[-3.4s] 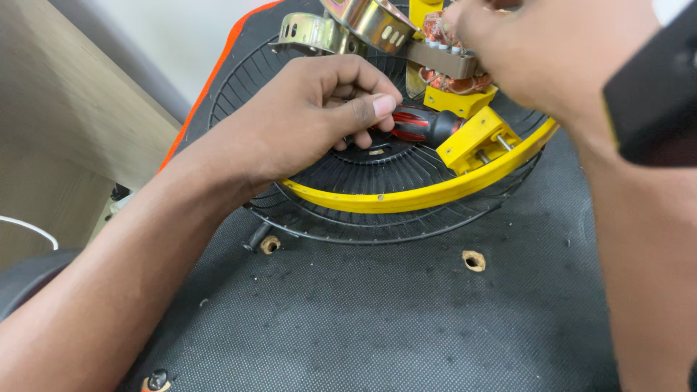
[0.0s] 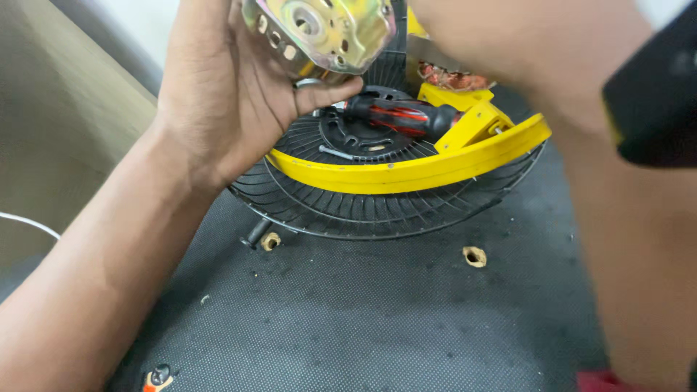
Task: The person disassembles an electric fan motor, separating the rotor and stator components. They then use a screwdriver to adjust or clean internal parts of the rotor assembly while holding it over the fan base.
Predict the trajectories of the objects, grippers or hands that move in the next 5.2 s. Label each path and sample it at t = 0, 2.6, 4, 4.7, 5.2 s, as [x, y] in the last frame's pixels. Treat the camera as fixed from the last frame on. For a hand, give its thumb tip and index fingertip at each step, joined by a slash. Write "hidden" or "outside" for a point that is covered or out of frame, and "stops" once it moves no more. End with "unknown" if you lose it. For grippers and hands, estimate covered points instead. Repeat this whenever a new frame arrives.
brass-coloured motor end cover: [321, 30] [293, 36] [293, 36] [288, 37] [274, 25]
copper-wound stator: [452, 68] [484, 14] [461, 51] [446, 53] [459, 70]
right hand: [408, 17]/[436, 52] outside [432, 48]/[478, 51] [433, 22]/[470, 18] outside/[377, 10]

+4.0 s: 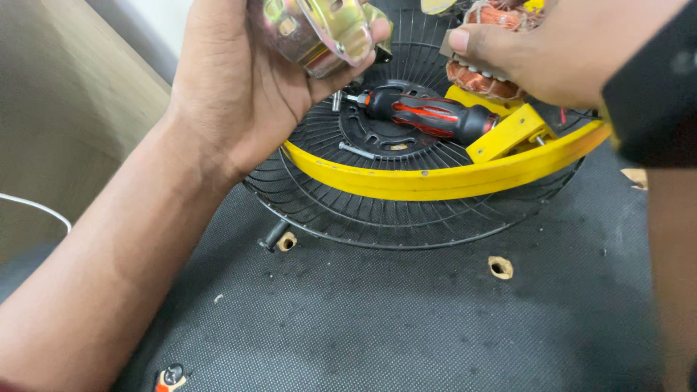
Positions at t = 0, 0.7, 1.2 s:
brass-coloured motor end cover: [318, 30] [314, 31] [298, 19]
copper-wound stator: [488, 52] [471, 54] [483, 72]
right hand: [458, 48]/[504, 53] [460, 21]/[497, 19] outside/[401, 8]

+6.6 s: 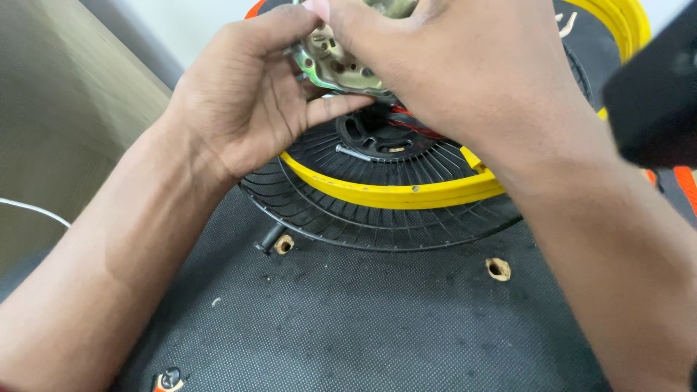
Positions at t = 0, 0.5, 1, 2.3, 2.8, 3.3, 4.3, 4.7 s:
brass-coloured motor end cover: [318, 57] [339, 55] [346, 48] [366, 51] [359, 63] [356, 53] [360, 75] [342, 45]
motor housing half with rotor: [357, 46] [371, 51] [381, 49] hidden hidden [391, 52] [391, 42] [392, 42]
left hand: [311, 6]/[346, 15] outside/[368, 15] [304, 2]/[336, 19] [320, 10]/[350, 9] [322, 14]/[345, 12] [348, 38]/outside [325, 7]/[363, 24] [346, 20]/outside
right hand: [344, 2]/[377, 34] [372, 9]/outside [416, 25]/[397, 10] unknown

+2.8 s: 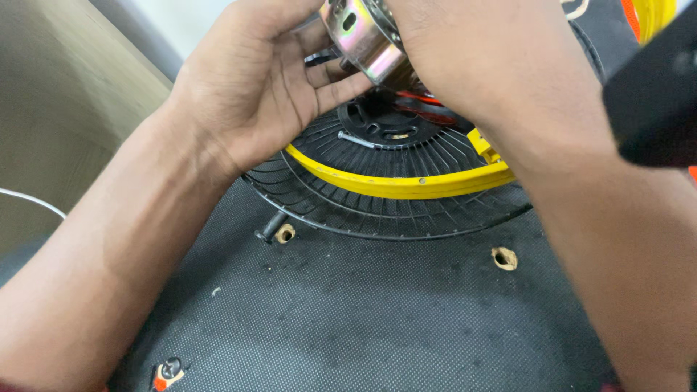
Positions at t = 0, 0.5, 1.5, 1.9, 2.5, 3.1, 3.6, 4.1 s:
brass-coloured motor end cover: [362, 44] [358, 32] [363, 55] [345, 23] [327, 8] [335, 7] outside outside
motor housing half with rotor: hidden [395, 32] [397, 18] [396, 20] [393, 14] [394, 4] outside [374, 3]
left hand: outside [352, 14]/outside outside/[365, 1] outside [377, 45]/outside [377, 43]/outside [326, 6]/outside [327, 33]/outside

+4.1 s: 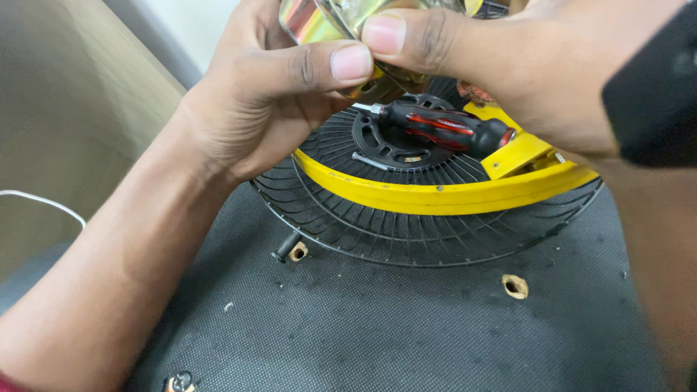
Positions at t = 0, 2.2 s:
brass-coloured motor end cover: [318, 27] [298, 25]
motor housing half with rotor: [392, 44] [499, 20]
left hand: [349, 71]/[369, 7] outside
right hand: [374, 26]/[366, 24] outside

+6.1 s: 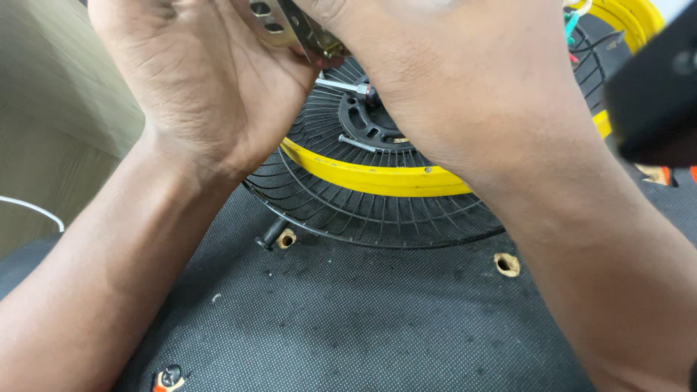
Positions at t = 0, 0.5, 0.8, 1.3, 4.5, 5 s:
brass-coloured motor end cover: [278, 22] [268, 28] [290, 35] [285, 34] [284, 24] [300, 24]
motor housing half with rotor: [321, 35] [318, 38] [344, 52] [330, 54] hidden [433, 4]
right hand: [323, 7]/outside [340, 17]/[348, 12] [318, 3]/[326, 17] [342, 28]/[336, 16] unknown

